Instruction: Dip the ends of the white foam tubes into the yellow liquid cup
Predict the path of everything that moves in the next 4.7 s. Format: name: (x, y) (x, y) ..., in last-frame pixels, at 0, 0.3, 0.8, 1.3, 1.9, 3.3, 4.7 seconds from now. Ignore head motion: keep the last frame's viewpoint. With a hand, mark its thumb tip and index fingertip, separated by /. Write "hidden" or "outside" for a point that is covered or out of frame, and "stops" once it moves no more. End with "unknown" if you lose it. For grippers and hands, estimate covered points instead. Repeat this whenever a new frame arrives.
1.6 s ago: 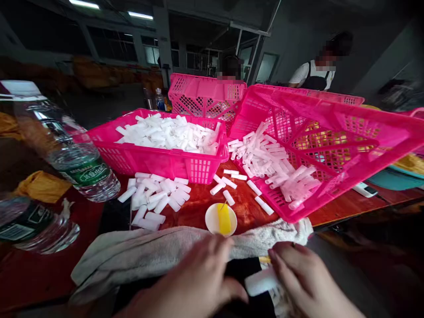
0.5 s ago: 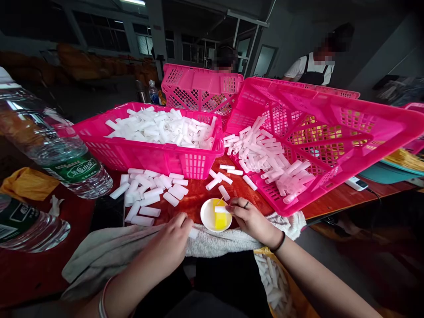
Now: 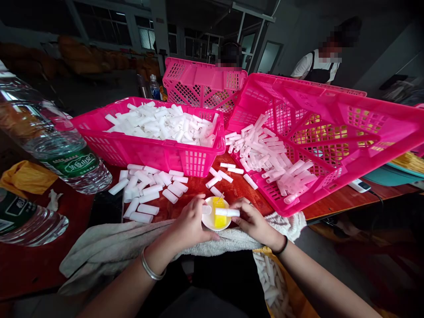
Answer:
slim white tube: (227, 213) (225, 214) (226, 215) (233, 209) (255, 274) hidden hidden
wide white tube: (207, 210) (206, 207) (207, 207) (211, 209) (241, 277) hidden hidden
slim white tube: (250, 181) (250, 181) (250, 181) (250, 181) (250, 181) (225, 207) (223, 218)
wide white tube: (170, 196) (170, 196) (170, 196) (170, 196) (170, 196) (205, 208) (205, 207)
left hand: (217, 238)/(207, 198) (216, 233)/(209, 199) (216, 234)/(210, 200) (199, 212)/(209, 204) (235, 280)/(239, 256) (215, 234)/(210, 199) (215, 234)/(211, 201)
right hand: (233, 215)/(229, 210) (233, 221)/(228, 219) (232, 220)/(229, 214) (235, 214)/(234, 207) (258, 264)/(266, 280) (231, 207)/(227, 205) (233, 227)/(225, 229)

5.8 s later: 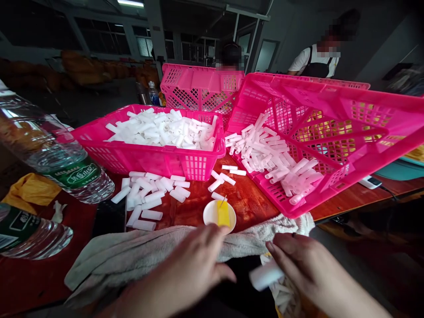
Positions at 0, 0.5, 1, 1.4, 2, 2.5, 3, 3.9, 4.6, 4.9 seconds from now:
slim white tube: (238, 172) (237, 174) (230, 207) (231, 211) (231, 219) (227, 223) (231, 222) (245, 217) (245, 224) (231, 207)
wide white tube: (178, 196) (183, 203) (188, 216) (204, 214) (208, 211) (208, 211) (208, 210) (220, 216) (223, 227) (200, 215)
left hand: (223, 257)/(228, 233) (185, 208)/(188, 206) (176, 223)/(192, 214) (217, 240)/(207, 206) (218, 238)/(212, 205) (219, 239)/(212, 205) (219, 239)/(212, 205) (209, 219)/(217, 209) (215, 231)/(218, 222) (208, 224)/(203, 208)
right hand: (270, 255)/(277, 268) (240, 174)/(236, 174) (238, 211)/(228, 202) (235, 211)/(229, 207) (236, 220)/(232, 219) (236, 228)/(228, 226) (237, 225)/(232, 216) (245, 222)/(240, 215) (240, 224)/(237, 220) (237, 207)/(231, 202)

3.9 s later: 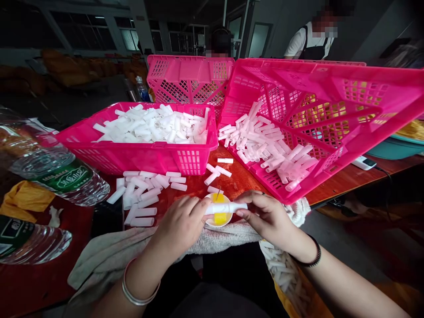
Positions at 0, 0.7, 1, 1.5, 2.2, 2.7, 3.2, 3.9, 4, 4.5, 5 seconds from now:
slim white tube: (235, 208) (235, 214) (225, 199) (222, 203) (223, 193) (223, 197) (224, 196) (226, 196) (225, 196) (244, 201) (254, 226)
wide white tube: (213, 208) (215, 219) (196, 209) (204, 206) (204, 206) (204, 206) (204, 206) (204, 206) (204, 206) (217, 206) (231, 229)
left hand: (204, 212)/(211, 201) (209, 223)/(212, 215) (204, 217)/(199, 202) (217, 231)/(208, 198) (217, 232)/(208, 198) (217, 230)/(209, 198) (216, 229)/(209, 197) (216, 229)/(208, 197) (215, 229)/(209, 196) (212, 211)/(215, 198) (228, 233)/(228, 228)
right hand: (239, 212)/(234, 206) (234, 215)/(230, 211) (233, 199)/(226, 194) (230, 202)/(225, 200) (229, 195)/(226, 191) (231, 198)/(227, 192) (231, 200)/(227, 192) (233, 201)/(227, 195) (232, 200)/(228, 192) (247, 210)/(242, 199) (244, 227)/(241, 222)

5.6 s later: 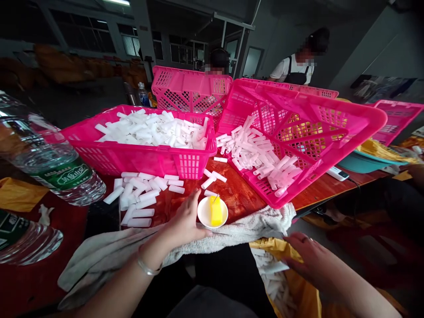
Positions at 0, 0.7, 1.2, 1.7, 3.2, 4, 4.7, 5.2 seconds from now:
yellow sponge on a thin stick: (216, 211) (213, 221) (216, 213) stops
slim white tube: (219, 177) (219, 177) (219, 177) (219, 177) (219, 177) (223, 191) (228, 206) (220, 205)
wide white tube: (176, 189) (176, 189) (176, 189) (176, 189) (176, 189) (182, 192) (203, 211) (201, 210)
left hand: (208, 232)/(198, 189) (214, 228)/(206, 195) (216, 235)/(206, 194) (216, 235)/(205, 193) (217, 238)/(205, 193) (177, 194)/(182, 191) (214, 238)/(205, 202) (210, 232)/(205, 201)
right hand: (286, 247)/(282, 244) (206, 202)/(208, 204) (221, 196)/(219, 203) (220, 197)/(220, 201) (225, 189)/(224, 196) unknown

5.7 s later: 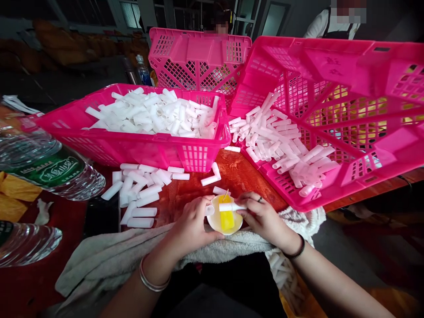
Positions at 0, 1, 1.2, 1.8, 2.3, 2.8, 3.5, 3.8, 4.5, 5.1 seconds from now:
slim white tube: (232, 208) (233, 208) (231, 210) (236, 211) (254, 210) (247, 237) hidden hidden hidden hidden
wide white tube: (209, 210) (209, 210) (209, 210) (210, 210) (211, 209) (226, 239) hidden hidden hidden hidden
slim white tube: (216, 170) (216, 170) (216, 170) (216, 170) (216, 170) (216, 170) (216, 170) (227, 172) (233, 219) (229, 218)
wide white tube: (180, 177) (180, 177) (180, 177) (180, 177) (180, 177) (180, 177) (182, 177) (187, 192) (203, 224) (211, 213)
left hand: (220, 237)/(216, 202) (220, 236)/(215, 202) (219, 235)/(214, 201) (219, 236)/(214, 203) (214, 216)/(215, 207) (225, 241)/(224, 234) (180, 177)/(186, 178) (187, 196)/(189, 193) (209, 238)/(208, 217) (223, 238)/(216, 205)
right hand: (240, 210)/(234, 206) (239, 212)/(234, 204) (241, 214)/(236, 213) (243, 217)/(237, 204) (261, 217)/(259, 209) (244, 240)/(241, 236) (248, 179)/(236, 177) (230, 171)/(227, 171) (241, 216)/(231, 209) (241, 220)/(234, 218)

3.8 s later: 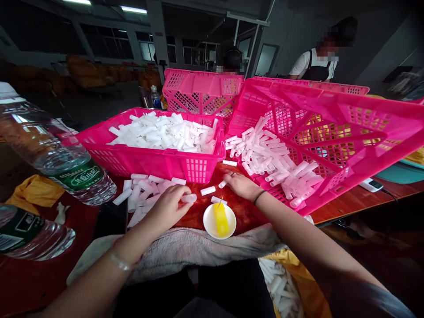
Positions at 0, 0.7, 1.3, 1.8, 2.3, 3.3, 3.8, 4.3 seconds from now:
slim white tube: (224, 183) (228, 219) (226, 220) (229, 221) (227, 222) (242, 230) (262, 281) hidden
wide white tube: (189, 199) (202, 230) (209, 220) (210, 220) (210, 219) (224, 230) (253, 283) hidden
left hand: (189, 202)/(190, 199) (207, 241)/(206, 221) (220, 243)/(214, 212) (220, 244)/(213, 214) (220, 245)/(214, 213) (217, 234)/(220, 226) (259, 315)/(259, 295) (210, 191)/(211, 192)
right hand: (227, 182)/(225, 182) (235, 221)/(227, 214) (235, 225)/(230, 223) (234, 224)/(231, 221) (236, 225)/(231, 220) (244, 237)/(235, 227) (266, 265)/(270, 287) (234, 161)/(231, 162)

